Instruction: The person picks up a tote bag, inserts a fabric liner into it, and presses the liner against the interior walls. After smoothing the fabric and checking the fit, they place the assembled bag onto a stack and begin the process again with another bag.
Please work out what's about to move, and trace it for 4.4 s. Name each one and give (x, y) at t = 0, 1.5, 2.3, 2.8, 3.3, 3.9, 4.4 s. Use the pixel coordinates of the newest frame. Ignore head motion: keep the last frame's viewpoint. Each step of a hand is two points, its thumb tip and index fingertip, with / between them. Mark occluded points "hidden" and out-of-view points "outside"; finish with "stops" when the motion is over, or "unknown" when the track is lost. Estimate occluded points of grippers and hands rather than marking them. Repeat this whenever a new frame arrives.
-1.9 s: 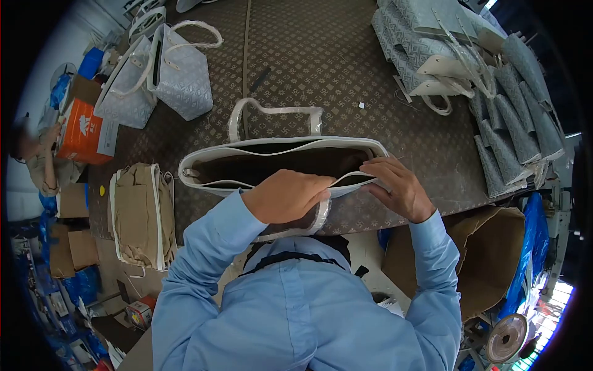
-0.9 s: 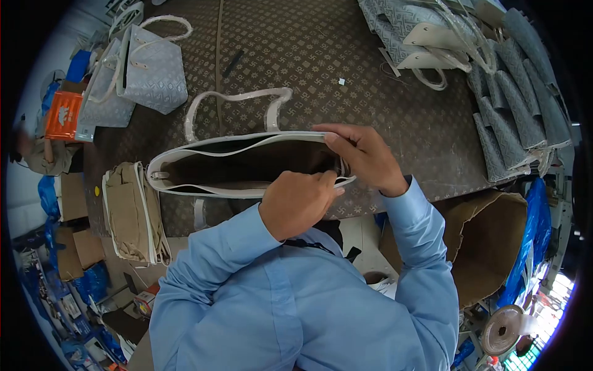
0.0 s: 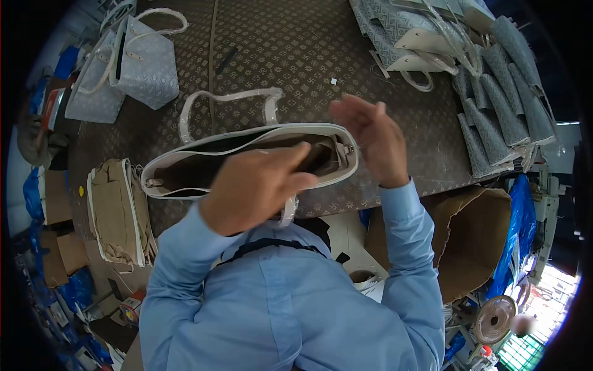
white patterned tote bag with lining: (248, 158) (202, 175) (200, 179) (199, 179) (201, 175) (195, 178) (211, 179)
left hand: (300, 174)/(292, 156) (158, 200)/(169, 197) (135, 189)/(145, 173) (132, 190)/(151, 167) (127, 185)/(157, 161) (130, 190)/(148, 163) (149, 205)/(155, 195)
right hand: (375, 110)/(347, 103) (202, 210)/(199, 194) (173, 216)/(174, 206) (163, 218)/(161, 203) (158, 215)/(163, 207) (190, 216)/(184, 197) (244, 212)/(237, 196)

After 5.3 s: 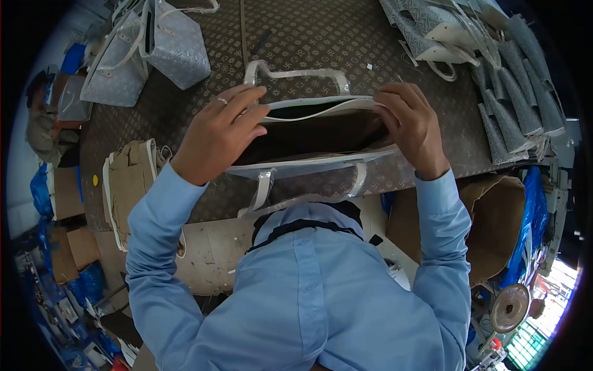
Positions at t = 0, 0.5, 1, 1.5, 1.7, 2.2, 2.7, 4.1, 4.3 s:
white patterned tote bag with lining: (310, 141) (325, 142) (309, 145) (308, 142) (311, 143) (322, 134) (333, 137) (317, 126) (306, 117)
left hand: (258, 128)/(259, 110) (284, 127)/(275, 118) (290, 119)/(274, 114) (291, 116)/(275, 111) (289, 117)/(274, 111) (313, 108)/(305, 99) (364, 104)/(355, 90) (302, 100)/(299, 87) (240, 108)/(236, 77)
right hand: (381, 108)/(381, 99) (346, 113)/(348, 104) (353, 113)/(366, 112) (348, 108)/(365, 106) (347, 109)/(364, 107) (388, 103)/(398, 78) (393, 103)/(401, 93) (372, 96)/(374, 89) (372, 95)/(367, 73)

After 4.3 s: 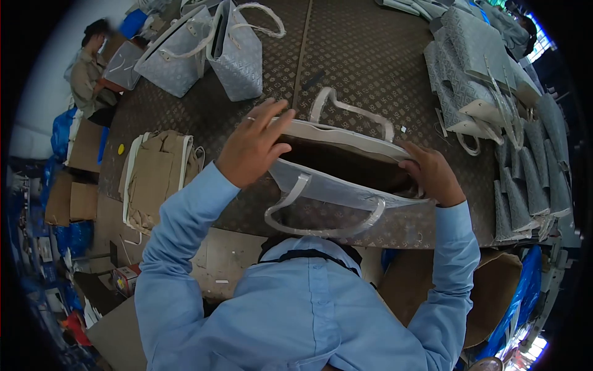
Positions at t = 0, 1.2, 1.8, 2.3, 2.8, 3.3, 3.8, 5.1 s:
white patterned tote bag with lining: (341, 169) (323, 176) (319, 180) (318, 178) (312, 179) (338, 170) (351, 172) (360, 173)
left hand: (289, 145)/(294, 117) (300, 146)/(292, 130) (299, 145)/(292, 137) (302, 147)/(292, 140) (253, 128)/(264, 131) (270, 136)/(273, 130) (292, 140)/(301, 116) (292, 165)/(288, 125)
right hand: (399, 163)/(400, 142) (319, 145)/(327, 134) (315, 143)/(327, 136) (309, 147)/(317, 138) (366, 154)/(351, 137) (407, 172)/(402, 153) (463, 189)/(460, 174) (409, 216)/(432, 174)

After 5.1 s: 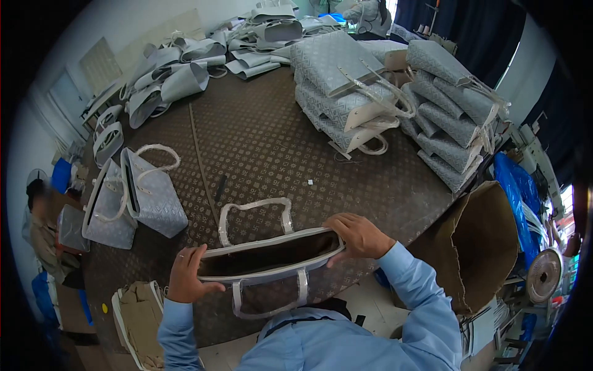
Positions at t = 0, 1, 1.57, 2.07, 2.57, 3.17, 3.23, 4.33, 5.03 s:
white patterned tote bag with lining: (269, 258) (291, 226) (340, 241) (329, 135) (358, 61) (340, 72) stops
white patterned tote bag: (155, 195) (155, 195) (155, 195) (155, 195) (155, 195) (155, 195) (155, 195) (154, 232) (177, 270)
tan fabric liner with white trim: (142, 323) (142, 323) (142, 323) (142, 323) (142, 323) (142, 323) (142, 323) (138, 348) (129, 359)
left hand: (223, 278)/(205, 251) (225, 231)/(236, 230) (294, 259)/(303, 259) (288, 199)/(309, 188) (346, 77)/(336, 81) (268, 299)/(252, 289) (268, 296)/(252, 287) (168, 369)/(176, 370) (140, 368)/(142, 367)
right hand: (329, 261)/(325, 220) (345, 197)/(340, 200) (395, 235)/(391, 232) (394, 90)/(396, 71) (396, 65)/(403, 70) (300, 170)/(307, 157) (275, 221)/(278, 206) (150, 236)/(157, 220) (165, 365)/(141, 357)

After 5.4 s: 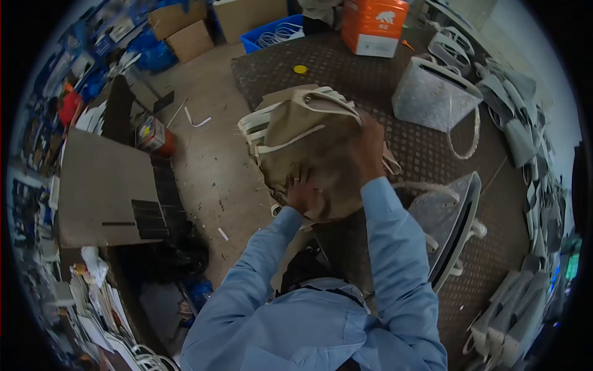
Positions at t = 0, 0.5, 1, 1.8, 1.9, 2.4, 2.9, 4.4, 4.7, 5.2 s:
white patterned tote bag: (445, 232) (445, 232) (439, 239) (432, 238) (435, 247) (404, 343) (359, 243) (413, 256) (401, 265) (413, 262)
tan fabric liner with white trim: (320, 148) hidden (494, 326) (457, 331) (497, 333) (435, 244) (442, 243) (458, 258) (453, 268) (454, 238)
left hand: (317, 192)/(314, 177) (320, 180)/(318, 160) (416, 305)/(425, 304) (428, 269)/(435, 268) (431, 289)/(439, 287) (425, 290)/(446, 278) (413, 254)/(433, 237) (456, 224)/(451, 211) (433, 292)/(430, 278) (429, 250)/(432, 226)
right hand: (344, 123)/(348, 116) (565, 128)/(565, 125) (518, 337)/(518, 338) (456, 335)/(460, 328) (480, 348)/(489, 337) (461, 264)/(463, 254) (472, 259)/(471, 251) (467, 249)/(466, 241) (458, 241)/(457, 235) (449, 239)/(452, 235)

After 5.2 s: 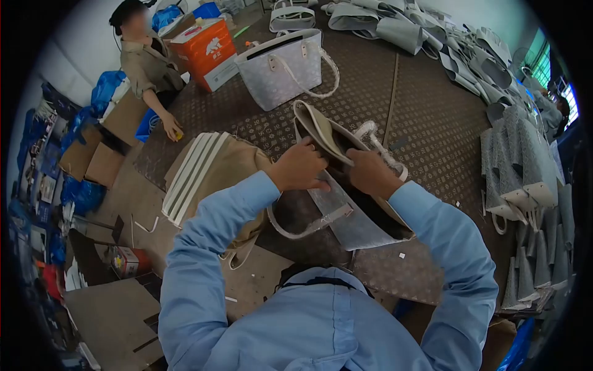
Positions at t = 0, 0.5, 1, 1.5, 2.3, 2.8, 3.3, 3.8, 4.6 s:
white patterned tote bag: (352, 211) (347, 213) (334, 209) (342, 209) (332, 209) (331, 208) (353, 218) (353, 221) (351, 214)
tan fabric liner with white trim: (347, 167) (359, 199) (344, 197) (341, 197) (333, 200) (332, 200) (371, 217) (376, 217) (364, 213)
left hand: (330, 197)/(320, 174) (372, 236)/(361, 231) (290, 213)/(273, 196) (312, 210)/(294, 179) (315, 216)/(298, 180) (292, 193)/(286, 192) (297, 198)/(290, 187) (295, 197)/(289, 200) (289, 201)/(303, 171)
right hand: (343, 171)/(348, 165) (376, 212)/(376, 196) (342, 201)/(328, 184) (329, 204)/(333, 196) (326, 208)/(332, 204) (315, 210)/(323, 207) (318, 213)/(321, 212) (311, 216)/(317, 209) (363, 237)/(367, 223)

